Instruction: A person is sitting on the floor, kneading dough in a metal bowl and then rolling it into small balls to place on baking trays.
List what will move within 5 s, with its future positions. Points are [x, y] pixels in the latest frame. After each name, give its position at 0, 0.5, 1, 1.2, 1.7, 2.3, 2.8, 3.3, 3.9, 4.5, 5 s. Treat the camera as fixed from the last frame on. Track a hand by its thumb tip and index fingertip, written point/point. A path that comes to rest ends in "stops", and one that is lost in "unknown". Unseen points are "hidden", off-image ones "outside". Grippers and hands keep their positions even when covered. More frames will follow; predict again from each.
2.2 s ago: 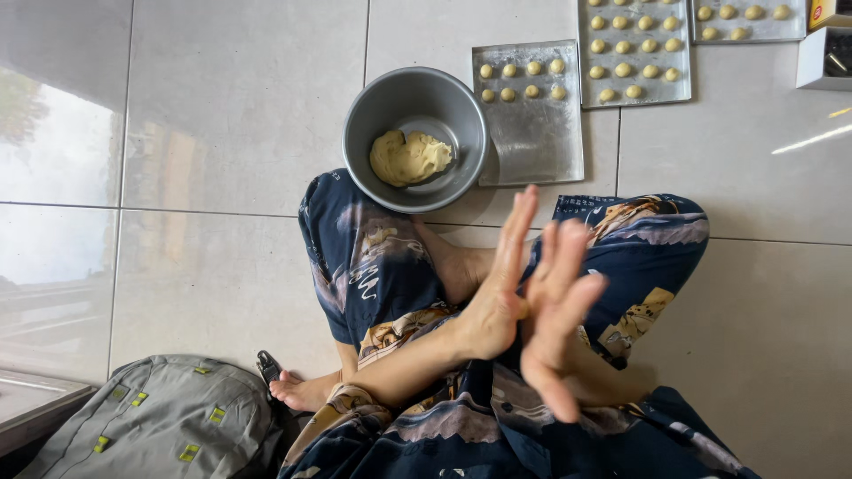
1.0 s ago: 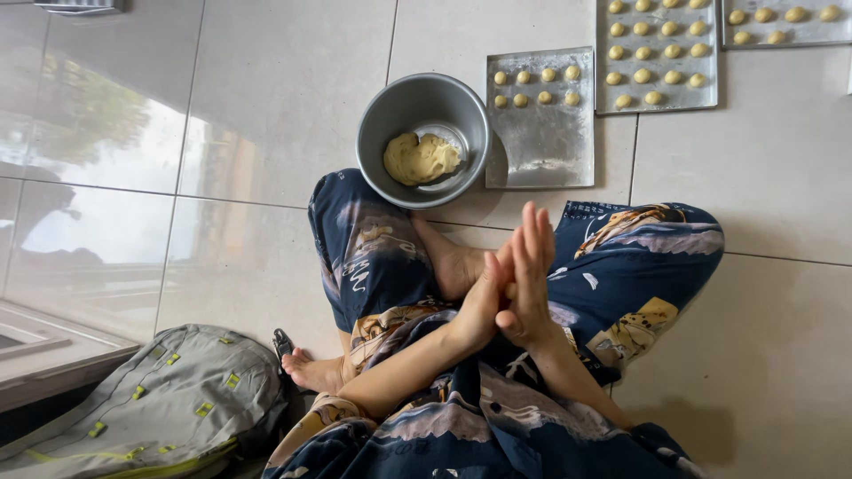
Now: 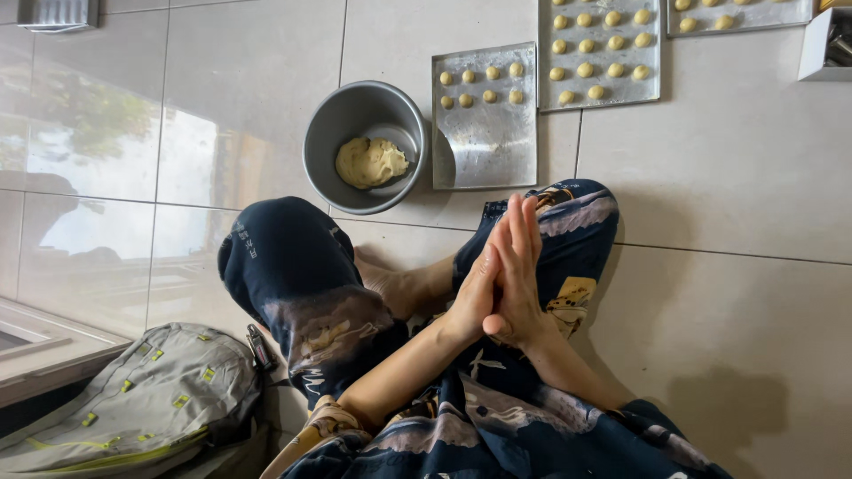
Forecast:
left hand: [488, 249]/[512, 204] [493, 246]/[534, 182] [403, 198]/[450, 133] [381, 185]/[407, 122] [389, 200]/[418, 142] [321, 209]/[372, 155] [358, 202]/[413, 169] [340, 220]/[396, 185] [296, 224]/[355, 175] [286, 291]/[313, 213] [298, 239]/[361, 189]
right hand: [486, 307]/[519, 211] [501, 243]/[555, 168] [436, 305]/[485, 152] [399, 304]/[434, 153] [374, 293]/[405, 152] [362, 290]/[384, 176] [342, 288]/[358, 177] [318, 333]/[316, 226] [319, 316]/[325, 216] [305, 339]/[307, 234] [297, 360]/[296, 255]

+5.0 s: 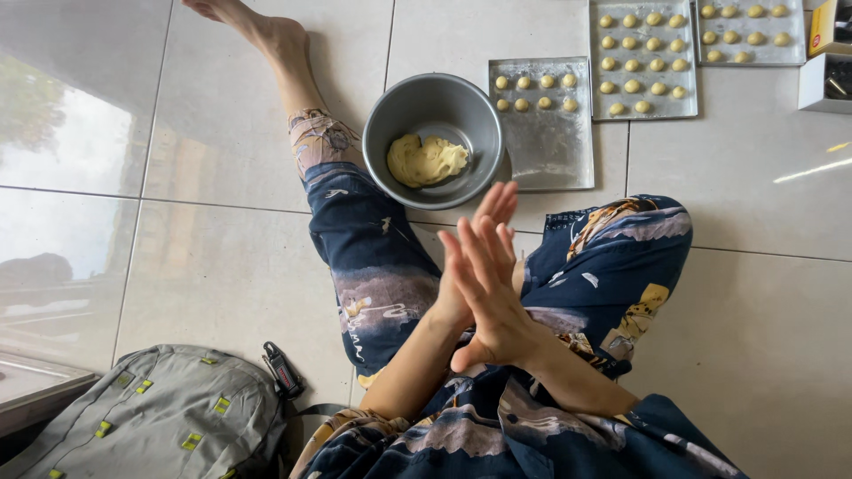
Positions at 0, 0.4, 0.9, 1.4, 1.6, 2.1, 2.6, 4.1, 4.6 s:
left hand: [440, 232]/[496, 184] [453, 244]/[503, 195] [437, 237]/[491, 187] [443, 238]/[492, 190] [422, 246]/[474, 187] [412, 247]/[467, 186] [413, 245]/[472, 185] [407, 238]/[468, 184] [405, 241]/[468, 185]
right hand: [453, 365]/[450, 246] [452, 355]/[461, 228] [444, 367]/[445, 240] [452, 361]/[455, 238] [454, 335]/[464, 222] [450, 339]/[458, 222] [446, 337]/[449, 226] stops

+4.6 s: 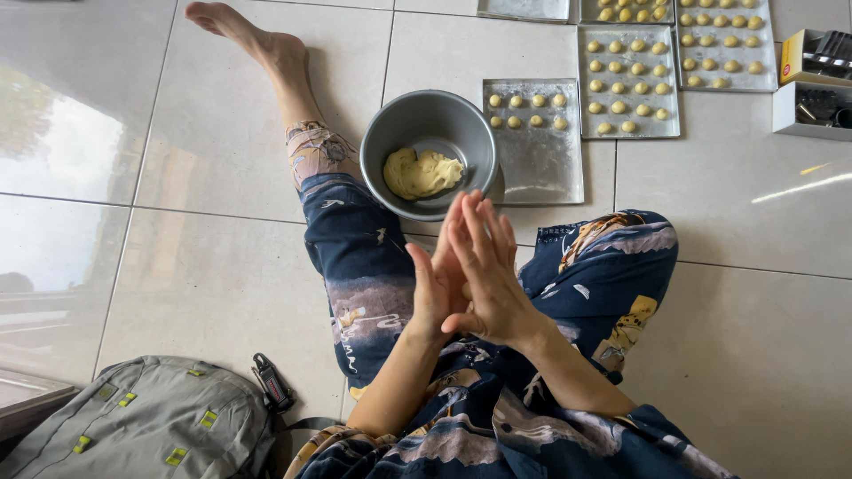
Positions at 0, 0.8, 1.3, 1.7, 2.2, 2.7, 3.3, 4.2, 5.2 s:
left hand: [406, 246]/[467, 194] [407, 245]/[467, 192] [404, 242]/[465, 191] [426, 242]/[487, 201] [423, 239]/[485, 198] [435, 246]/[495, 202] [401, 236]/[466, 190] [405, 236]/[467, 193] [412, 234]/[473, 195]
right hand: [440, 343]/[445, 230] [433, 379]/[425, 266] [431, 372]/[426, 257] [434, 389]/[426, 267] [415, 361]/[424, 253] [433, 386]/[420, 265] [438, 361]/[431, 252] [431, 368]/[425, 258] [436, 349]/[432, 245]

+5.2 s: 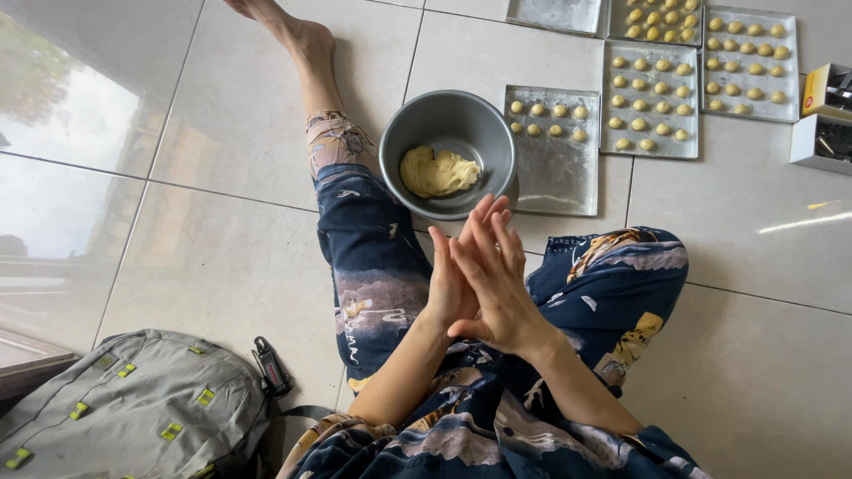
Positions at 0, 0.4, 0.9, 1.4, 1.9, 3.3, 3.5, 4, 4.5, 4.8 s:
small yellow dough ball: hidden hidden hidden hidden [484, 260] [473, 262] [485, 259] [501, 195] [514, 147] [514, 146]
left hand: [431, 228]/[494, 195] [434, 228]/[494, 196] [436, 226]/[500, 198] [439, 252]/[492, 209] [440, 182]/[523, 162] [444, 210]/[489, 202] [456, 210]/[496, 207] [450, 214]/[481, 215] [433, 219]/[442, 220] [436, 218]/[443, 221]
right hand: [446, 344]/[450, 241] [444, 360]/[444, 252] [446, 345]/[451, 237] [442, 327]/[447, 225] [519, 306]/[520, 224] [467, 282]/[471, 253] [481, 264]/[482, 247] [524, 156]/[531, 150] [517, 152]/[516, 138] [519, 161]/[519, 137]

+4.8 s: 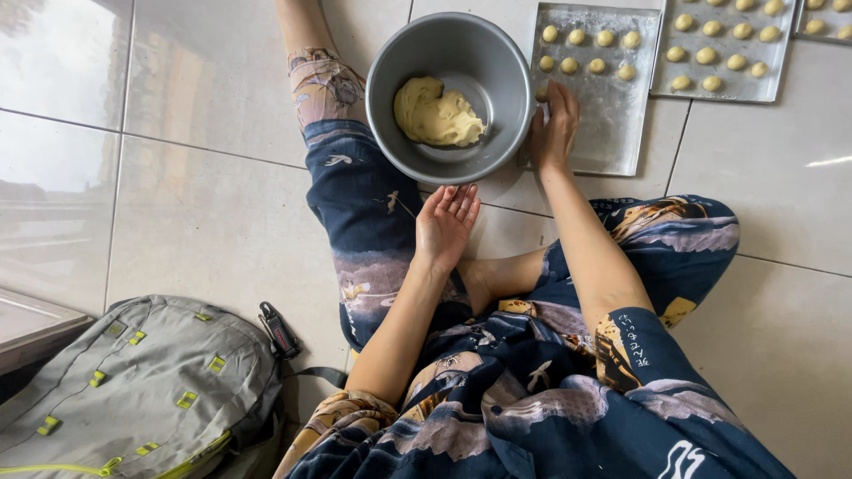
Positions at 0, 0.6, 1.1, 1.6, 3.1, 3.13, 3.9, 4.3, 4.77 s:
large lump of yellow dough: [437, 113] [437, 113] [435, 157] [440, 165] [439, 143] stops
round gray mixing bowl: [449, 98] [449, 98] [461, 147] [461, 163] [441, 175] stops
left hand: [444, 189]/[452, 192] [457, 197]/[452, 192] [426, 202]/[414, 186] [404, 151]/[396, 108] [467, 193]/[465, 169] [467, 192]/[465, 170] [464, 186]/[466, 171] [469, 182]/[467, 166] [465, 175]/[464, 165]
right hand: [547, 111]/[550, 80] [490, 156]/[490, 131] [449, 178]/[466, 142] [453, 184]/[463, 151] [465, 178]/[464, 172] [465, 180]/[465, 173] [468, 173]/[463, 165] [463, 168]/[464, 157] [472, 164]/[470, 156]

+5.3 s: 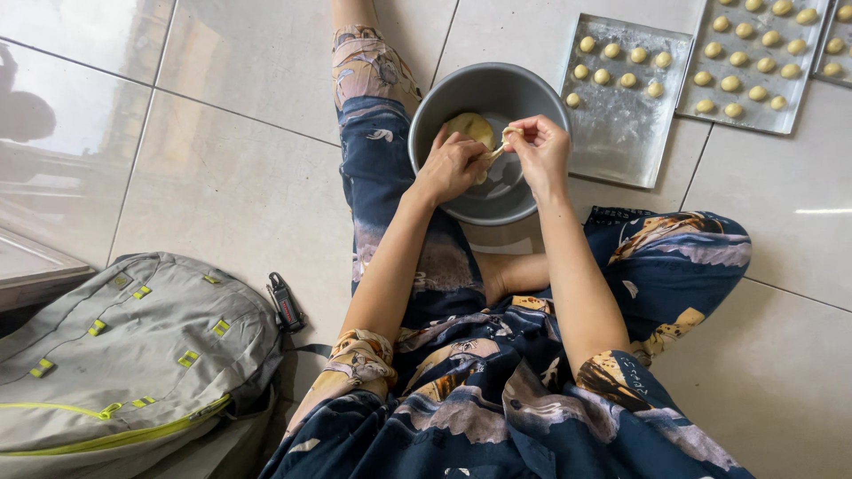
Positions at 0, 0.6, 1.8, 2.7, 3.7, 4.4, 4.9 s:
small piece of yellow dough: [507, 138] [500, 149] [525, 165] hidden hidden hidden [544, 334]
large lump of yellow dough: [469, 133] [466, 136] [461, 126] [512, 147] stops
left hand: [490, 164]/[487, 160] [492, 159]/[485, 165] [478, 159]/[482, 142] [540, 230]/[597, 180] [526, 311]/[572, 202] [521, 328]/[568, 193] [496, 348]/[545, 202]
right hand: [507, 134]/[509, 124] [493, 151]/[492, 136] [527, 163]/[527, 150] [528, 302]/[577, 218] [547, 374]/[571, 254] [544, 428]/[568, 321] [537, 429]/[571, 311]

